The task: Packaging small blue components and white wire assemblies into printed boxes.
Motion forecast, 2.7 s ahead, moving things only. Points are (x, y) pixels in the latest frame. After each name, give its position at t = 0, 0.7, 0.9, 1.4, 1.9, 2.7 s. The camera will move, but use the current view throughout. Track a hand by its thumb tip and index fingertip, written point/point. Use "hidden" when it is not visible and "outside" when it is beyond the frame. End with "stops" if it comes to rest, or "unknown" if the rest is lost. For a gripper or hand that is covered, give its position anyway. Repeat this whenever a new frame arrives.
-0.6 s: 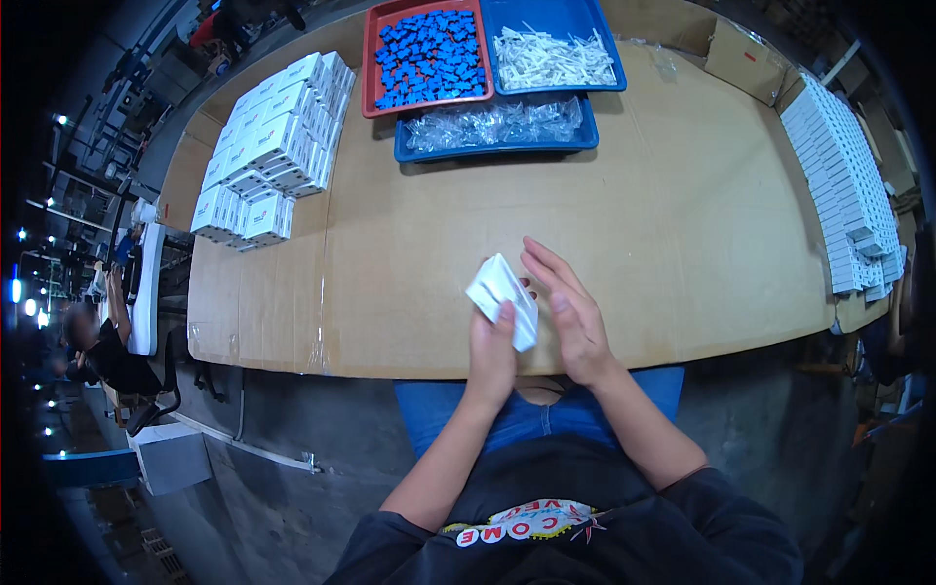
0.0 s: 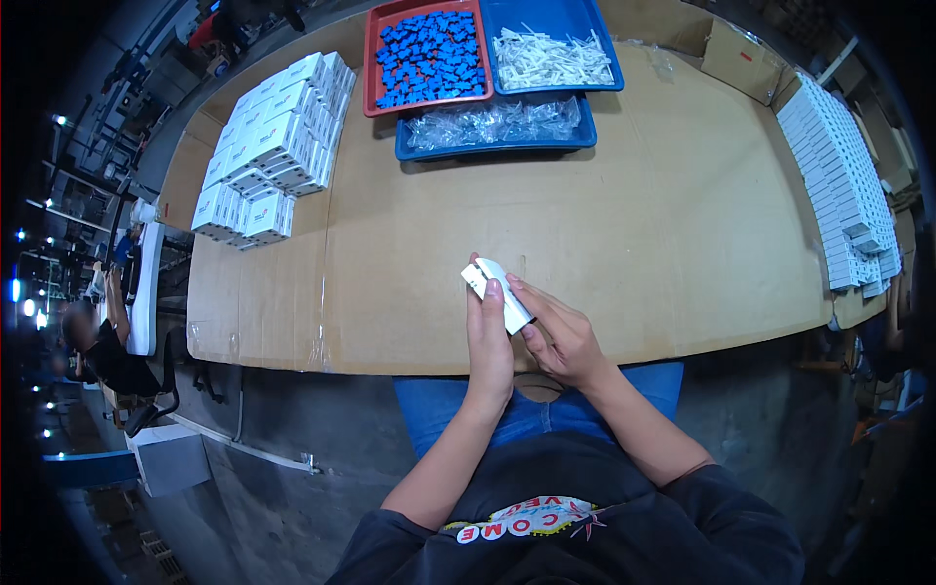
left hand: (483, 285)/(485, 265) (490, 275)/(513, 278) (491, 276)/(516, 279) (521, 298)/(487, 240) (488, 279)/(500, 248) (474, 296)/(479, 245)
right hand: (519, 326)/(515, 287) (527, 317)/(518, 282) (531, 317)/(522, 281) (549, 295)/(533, 278) (516, 323)/(526, 272) (518, 322)/(516, 279)

